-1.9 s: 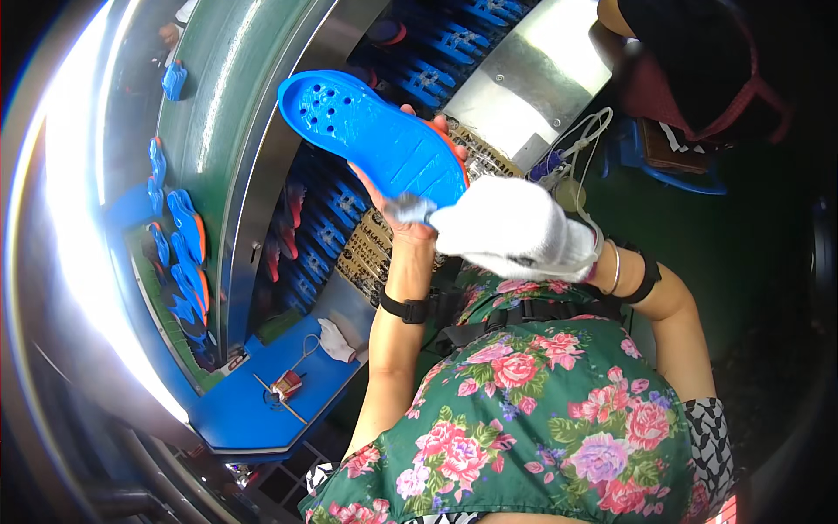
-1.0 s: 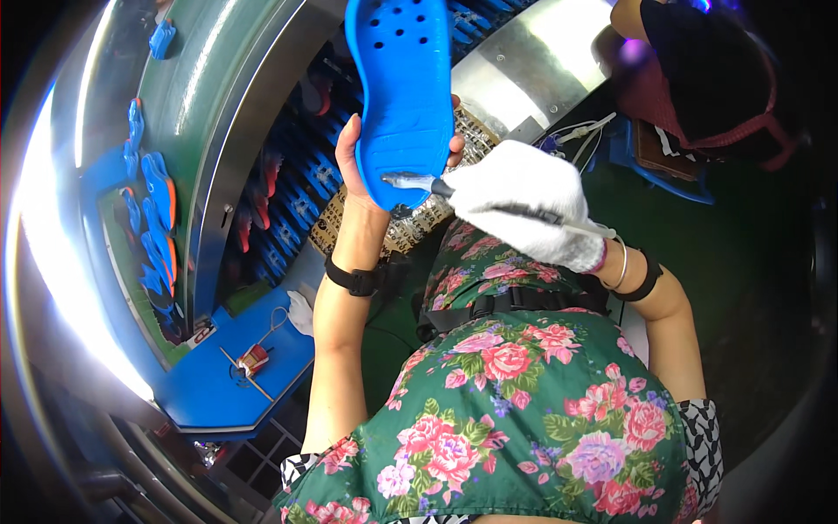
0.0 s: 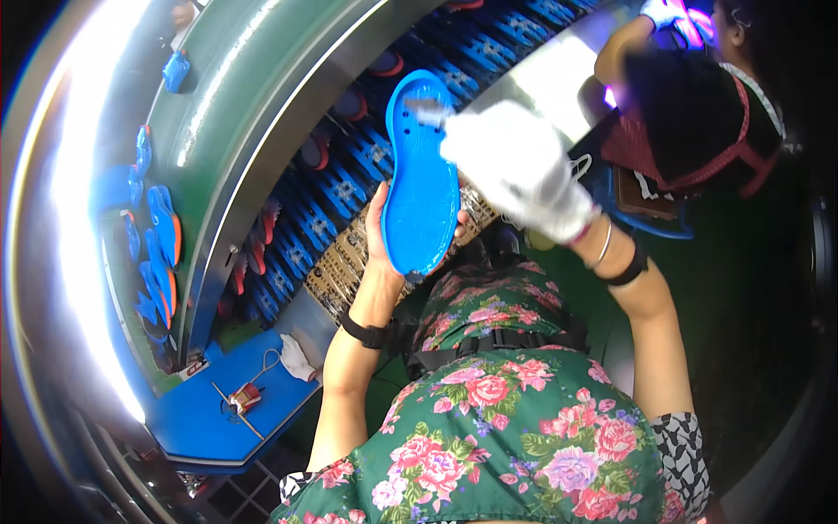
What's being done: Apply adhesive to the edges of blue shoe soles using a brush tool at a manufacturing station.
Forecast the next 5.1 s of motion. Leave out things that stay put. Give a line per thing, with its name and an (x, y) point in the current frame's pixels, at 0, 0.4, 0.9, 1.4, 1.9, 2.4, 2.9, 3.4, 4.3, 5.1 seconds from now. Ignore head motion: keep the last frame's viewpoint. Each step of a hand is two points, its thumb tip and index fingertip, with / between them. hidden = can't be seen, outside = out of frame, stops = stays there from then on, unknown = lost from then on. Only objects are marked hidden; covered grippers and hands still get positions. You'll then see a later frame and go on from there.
black-handled glue brush: (465, 126) (482, 195) (466, 196) (473, 206) (473, 202) (474, 194) (407, 205) (406, 183) (409, 216) (422, 271)
blue and orange shoe sole: (422, 177) (289, 177) (195, 110) stops
blue and orange shoe sole: hidden hidden hidden outside outside (225, 181) (419, 262) (402, 221) (395, 204) (368, 209)
left hand: (375, 183)/(445, 172) (237, 256)/(305, 156) (231, 98)/(280, 70) outside outside (162, 139)/(153, 128) (360, 231)/(419, 214) (344, 218)/(392, 179) (343, 215)/(396, 184) (315, 218)/(401, 202)
right hand: (469, 161)/(454, 152) (495, 205)/(494, 195) (472, 199)/(465, 189) (476, 211)/(472, 203) (470, 205)/(467, 196) (478, 200)/(471, 188) (423, 214)/(408, 196) (423, 206)/(411, 182) (426, 244)/(408, 231) (433, 281)/(423, 269)

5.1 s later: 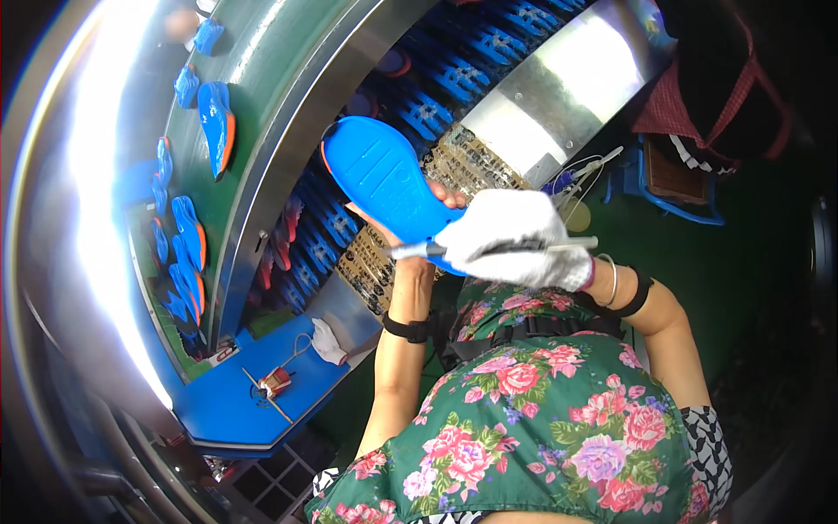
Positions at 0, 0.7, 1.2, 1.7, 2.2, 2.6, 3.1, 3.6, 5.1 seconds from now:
black-handled glue brush: (453, 249) (476, 234) (487, 248) (500, 254) (520, 179) (522, 152) (518, 156) (521, 160) (485, 177)
blue and orange shoe sole: (395, 194) (391, 169) (437, 147) (488, 167) (483, 163) (485, 178) (483, 167) (471, 148) (437, 111)
left hand: (344, 209)/(430, 185) (333, 201)/(403, 147) (356, 148)/(462, 131) (439, 127)/(481, 145) (418, 129)/(492, 140) (425, 156)/(502, 166) (464, 164)/(492, 154) (413, 174)/(482, 141) (398, 149)/(468, 105)
right hand: (466, 259)/(453, 246) (484, 257)/(473, 245) (502, 277)/(479, 263) (512, 273)/(498, 266) (522, 183)/(512, 172) (531, 158)/(523, 141) (532, 168)/(526, 153) (537, 178)/(529, 160) (505, 199)/(497, 178)

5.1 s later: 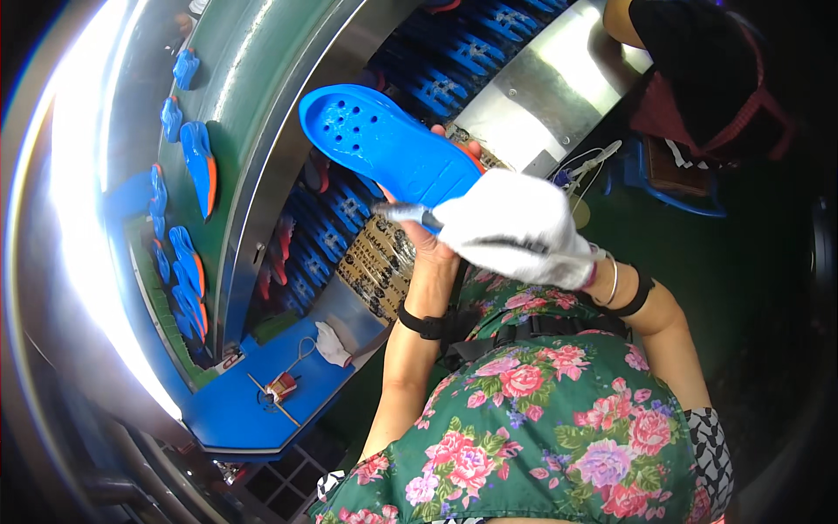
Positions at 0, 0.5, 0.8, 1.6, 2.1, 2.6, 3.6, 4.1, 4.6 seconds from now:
black-handled glue brush: (445, 224) (460, 213) (470, 221) (481, 243) (482, 224) (494, 167) (490, 187) (509, 187) (495, 180)
blue and orange shoe sole: (397, 153) (388, 152) (393, 148) (447, 143) (428, 141) (356, 167) (182, 113) stops
left hand: (367, 184)/(436, 130) (349, 182)/(419, 123) (347, 175)/(432, 122) (375, 163)/(472, 137) (384, 155)/(453, 137) (307, 230)/(381, 151) (245, 4)/outside unknown
right hand: (468, 242)/(456, 226) (476, 245)/(458, 235) (487, 251)/(475, 238) (498, 268)/(484, 261) (498, 238)/(493, 225) (510, 181)/(506, 165) (494, 191)/(485, 181) (512, 192)/(510, 183) (489, 185)/(484, 174)

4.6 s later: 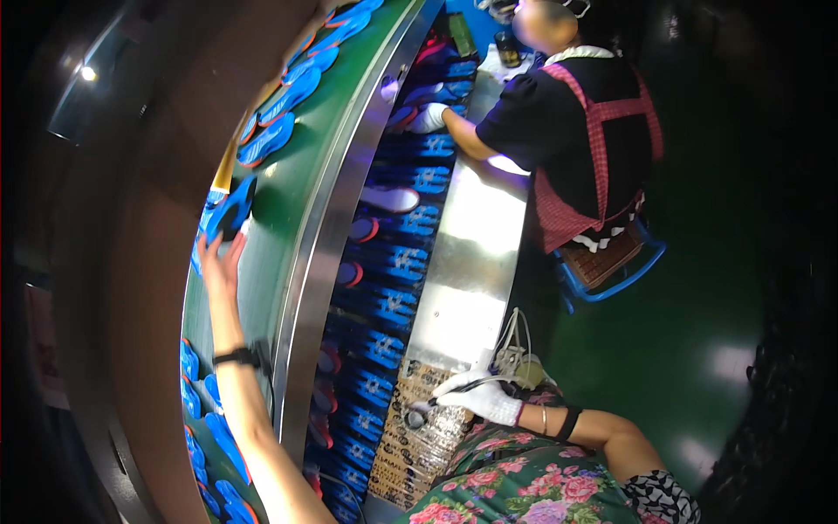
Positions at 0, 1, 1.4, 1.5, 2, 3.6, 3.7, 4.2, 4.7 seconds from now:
black-handled glue brush: (445, 397) (381, 424) (366, 434) (367, 436) (355, 461) (398, 461) (403, 454) (410, 442) (422, 455)
blue and orange shoe sole: (229, 214) (389, 436) (391, 430) (389, 434) (388, 442) (357, 441) (356, 442) (347, 438) (348, 429)
left hand: (216, 238)/(211, 229) (361, 460)/(376, 421) (348, 452)/(366, 409) (347, 458)/(363, 414) (352, 467)/(374, 418) (327, 472)/(377, 429) (328, 471)/(372, 424) (324, 472)/(358, 426) (321, 461)/(355, 418)
right hand: (443, 403)/(438, 397) (392, 428)/(377, 419) (382, 439)/(367, 429) (386, 435)/(373, 430) (374, 456)/(359, 454) (417, 464)/(405, 462) (417, 456)/(407, 449) (421, 446)/(413, 438) (438, 458)/(428, 453)

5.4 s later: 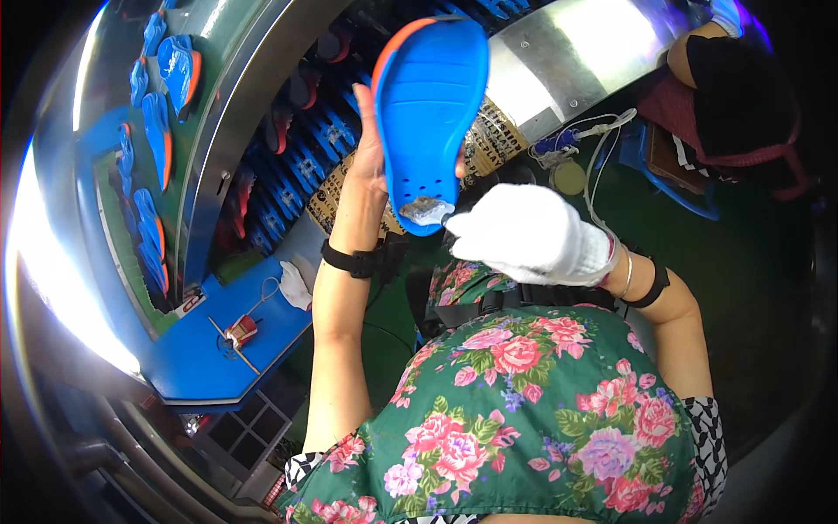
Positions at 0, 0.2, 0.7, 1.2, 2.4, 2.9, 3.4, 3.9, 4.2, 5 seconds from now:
black-handled glue brush: (463, 225) (466, 242) (503, 133) (499, 158) (441, 112) (443, 159) (457, 134) (478, 191) (479, 220) (493, 234)
blue and orange shoe sole: (427, 121) (452, 133) (442, 138) (448, 150) (410, 125) (386, 86) (363, 75) (381, 79) (400, 69) (454, 78)
left hand: (327, 98)/(451, 86) (372, 86)/(468, 97) (414, 118)/(466, 116) (384, 146)/(442, 118) (383, 155)/(439, 116) (356, 122)/(447, 71) (329, 108)/(418, 44) (329, 105)/(424, 52) (337, 107)/(453, 59) (370, 91)/(474, 64)
right hand: (479, 253)/(460, 246) (491, 266)/(469, 257) (518, 143)/(507, 123) (513, 170)/(505, 155) (474, 152)/(466, 133) (467, 181)/(455, 161) (480, 172)/(465, 157) (491, 207)/(491, 198) (498, 237)/(494, 225) (511, 249)/(503, 240)

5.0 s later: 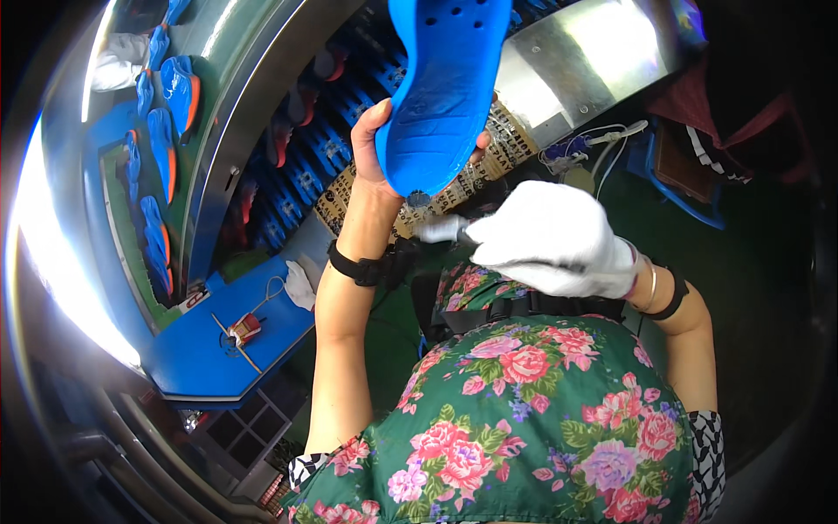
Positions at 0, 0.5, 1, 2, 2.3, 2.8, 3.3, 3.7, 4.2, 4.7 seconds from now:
black-handled glue brush: (482, 238) (472, 230) (490, 75) (494, 140) (509, 138) (534, 155) (502, 147) (527, 113) (453, 74) (427, 55)
blue and orange shoe sole: (443, 85) (420, 67) (431, 91) (163, 39) stops
blue and orange shoe sole: hidden hidden hidden hidden hidden hidden hidden (310, 113) (435, 110) (436, 99)
left hand: (364, 99)/(468, 70) (352, 88)/(463, 54) (378, 106)/(459, 86) (197, 58)/(255, 8) unknown
right hand: (501, 254)/(491, 244) (496, 237)/(489, 227) (507, 102)/(497, 83) (501, 142)/(493, 128) (517, 144)/(509, 133) (533, 159)/(531, 151) (501, 152)/(497, 139) (535, 122)/(527, 107) (480, 87)/(468, 52) (458, 122)/(433, 91)

